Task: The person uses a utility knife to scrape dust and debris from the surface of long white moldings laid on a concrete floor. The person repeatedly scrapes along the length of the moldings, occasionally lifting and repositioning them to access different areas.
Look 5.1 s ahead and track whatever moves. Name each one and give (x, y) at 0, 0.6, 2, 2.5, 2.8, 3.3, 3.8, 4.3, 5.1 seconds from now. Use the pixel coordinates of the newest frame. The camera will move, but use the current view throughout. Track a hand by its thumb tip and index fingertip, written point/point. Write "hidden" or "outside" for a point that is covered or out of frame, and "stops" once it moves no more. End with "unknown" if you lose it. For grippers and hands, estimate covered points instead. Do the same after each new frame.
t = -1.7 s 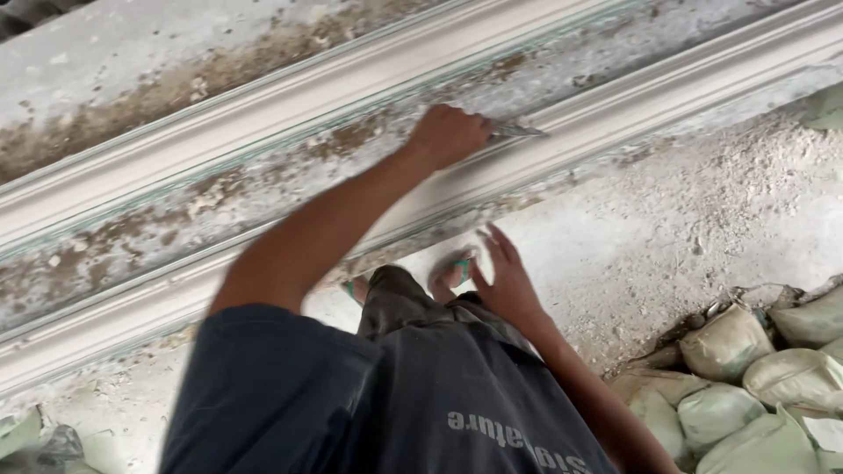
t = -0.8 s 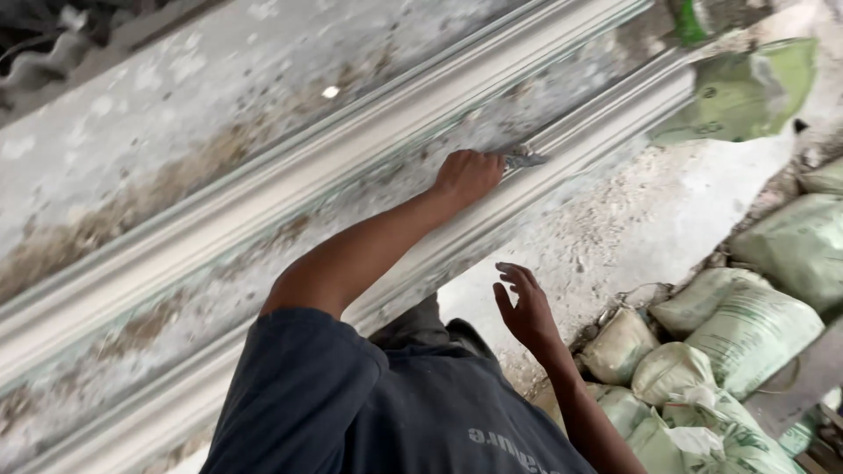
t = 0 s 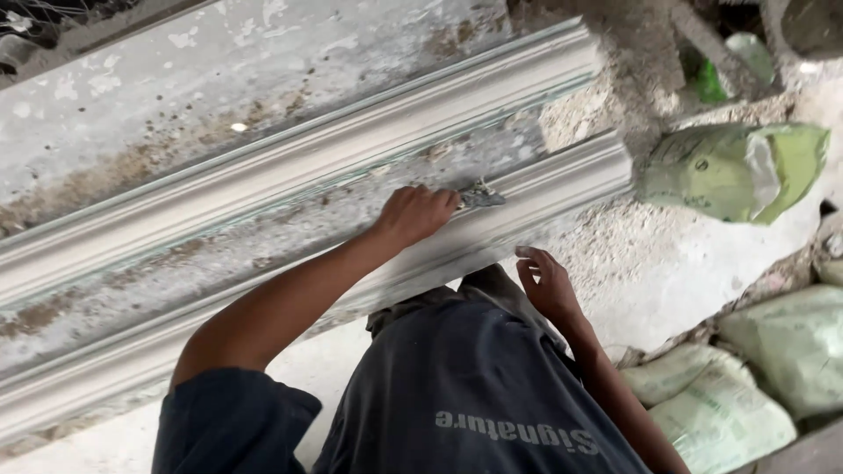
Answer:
metal scraper with purple handle: (472, 199) (556, 170) (569, 123) (566, 130) (549, 242) (539, 302) (706, 295) (814, 226) (686, 222)
left hand: (438, 209)/(448, 196) (525, 174)/(535, 160) (540, 145)/(554, 130) (544, 163)/(540, 145) (541, 280)/(531, 258) (529, 339)/(518, 315) (701, 355)/(697, 326) (639, 194)/(615, 166) (553, 179)/(530, 154)
right hand: (522, 261)/(521, 249) (635, 243)/(632, 233) (623, 234)/(618, 223) (642, 232)/(640, 220) (597, 261)/(585, 249) (573, 311)/(579, 313) (681, 331)/(670, 303) (817, 270)/(807, 250) (699, 247)/(692, 230)

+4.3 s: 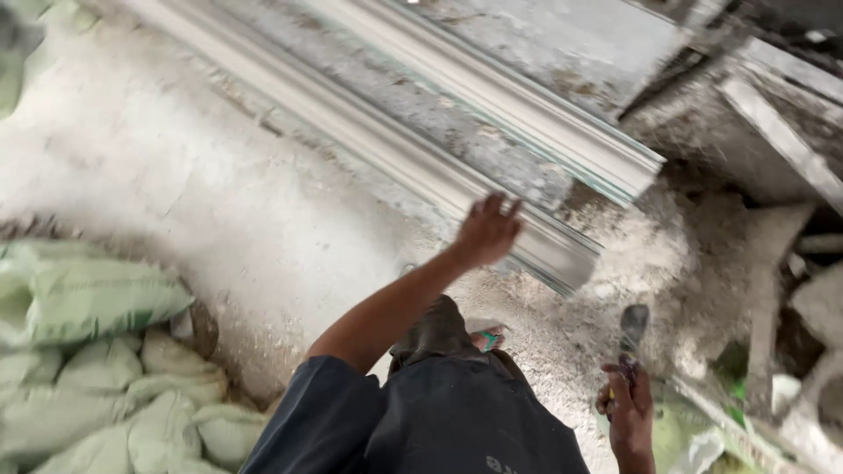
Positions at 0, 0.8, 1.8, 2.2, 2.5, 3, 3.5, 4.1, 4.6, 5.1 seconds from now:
metal scraper with purple handle: (631, 342) (553, 295) (574, 260) (583, 243) (574, 266) (565, 278) (567, 259) (570, 253) (514, 168) (460, 158)
left hand: (521, 228)/(520, 204) (477, 187)/(474, 164) (475, 184)/(473, 163) (474, 184)/(471, 163) (474, 183)/(469, 162) (471, 184)/(468, 163) (468, 182)/(464, 160) (573, 281)/(559, 274) (487, 163)/(506, 165) (441, 150)/(454, 155)
right hand: (615, 378)/(619, 362) (550, 315)/(556, 308) (571, 279)/(569, 279) (583, 262)/(590, 253) (575, 290)/(574, 283) (566, 299)/(567, 291) (566, 279)/(564, 272) (548, 298)/(569, 272) (558, 305)/(563, 286) (567, 321)/(568, 305)

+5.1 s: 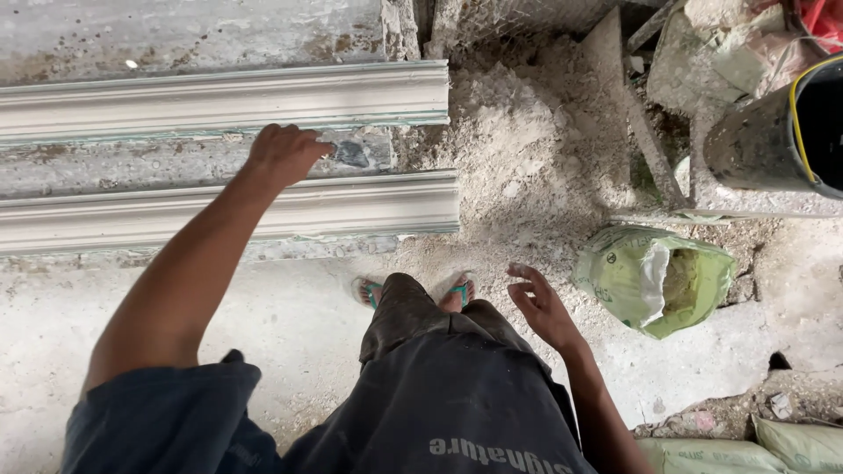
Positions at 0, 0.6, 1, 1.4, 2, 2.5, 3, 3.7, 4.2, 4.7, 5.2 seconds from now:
metal scraper with purple handle: (339, 151) (308, 286) outside (154, 402) (221, 437) outside outside outside outside outside outside
left hand: (312, 151)/(330, 150) (326, 320)/(313, 306) outside (178, 424)/(175, 418) (212, 432)/(218, 436) outside outside outside outside outside outside
right hand: (512, 289)/(510, 269) (469, 302)/(463, 292) (326, 374)/(332, 364) (183, 380)/(185, 374) (40, 344)/(64, 334) outside outside outside outside outside outside

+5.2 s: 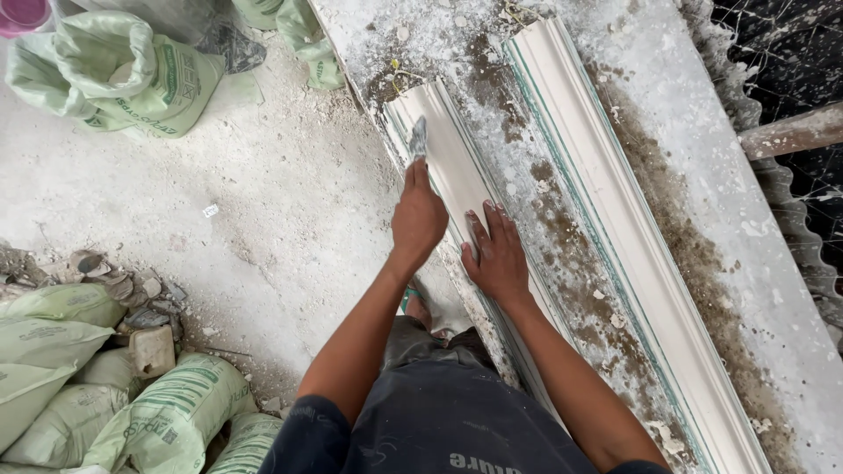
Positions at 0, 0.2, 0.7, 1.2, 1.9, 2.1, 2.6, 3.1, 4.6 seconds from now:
metal scraper with purple handle: (418, 146) (403, 119) (395, 95) (376, 204) (359, 165) (338, 71) outside outside (387, 227)
left hand: (426, 189)/(416, 153) (408, 167)/(403, 134) (399, 144)/(392, 114) (387, 225)/(369, 204) (367, 198)/(344, 177) (341, 110)/(329, 84) (336, 41)/outside (356, 8)/(374, 1) (350, 216)/(366, 222)
right hand: (466, 244)/(471, 212) (467, 243)/(471, 212) (466, 242)/(471, 210) (463, 244)/(467, 210) (464, 240)/(468, 208) (466, 267)/(472, 236) (470, 304)/(487, 288) (458, 346)/(472, 336) (430, 339)/(461, 376)

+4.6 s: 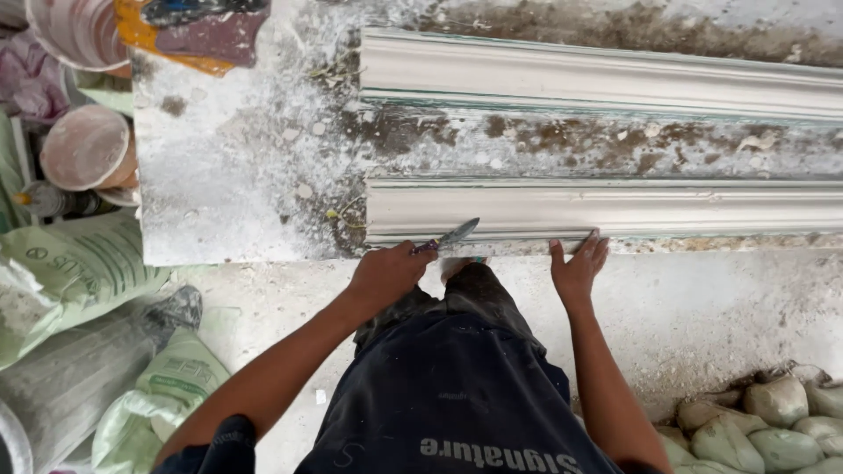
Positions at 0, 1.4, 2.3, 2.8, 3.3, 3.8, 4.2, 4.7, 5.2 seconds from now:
metal scraper with purple handle: (445, 238) (497, 234) (561, 212) (587, 218) (597, 226) (656, 230) (721, 225) (830, 217) outside
left hand: (421, 265)/(432, 253) (474, 263)/(489, 249) (539, 236)/(543, 224) (565, 248)/(570, 236) (573, 256)/(583, 243) (638, 257)/(638, 251) (704, 258)/(703, 246) (810, 243)/(801, 238) outside
right hand: (551, 243)/(597, 231) (539, 242)/(581, 222) (640, 228)/(684, 213) (651, 219)/(696, 204) (627, 232)/(671, 216) (620, 248)/(661, 230) (685, 259)/(697, 245) (811, 281)/(803, 273) outside

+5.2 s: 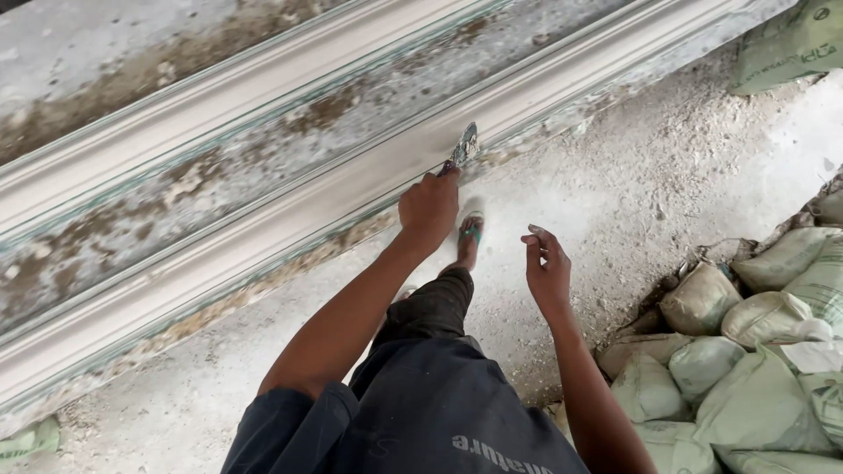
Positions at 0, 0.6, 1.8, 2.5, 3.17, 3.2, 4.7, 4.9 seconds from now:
metal scraper with purple handle: (460, 151) (568, 87) outside outside outside outside outside outside
left hand: (451, 187)/(455, 176) (556, 119)/(560, 107) (747, 4)/outside outside outside outside outside outside
right hand: (532, 239)/(531, 229) (642, 176)/(639, 166) outside outside outside outside outside outside

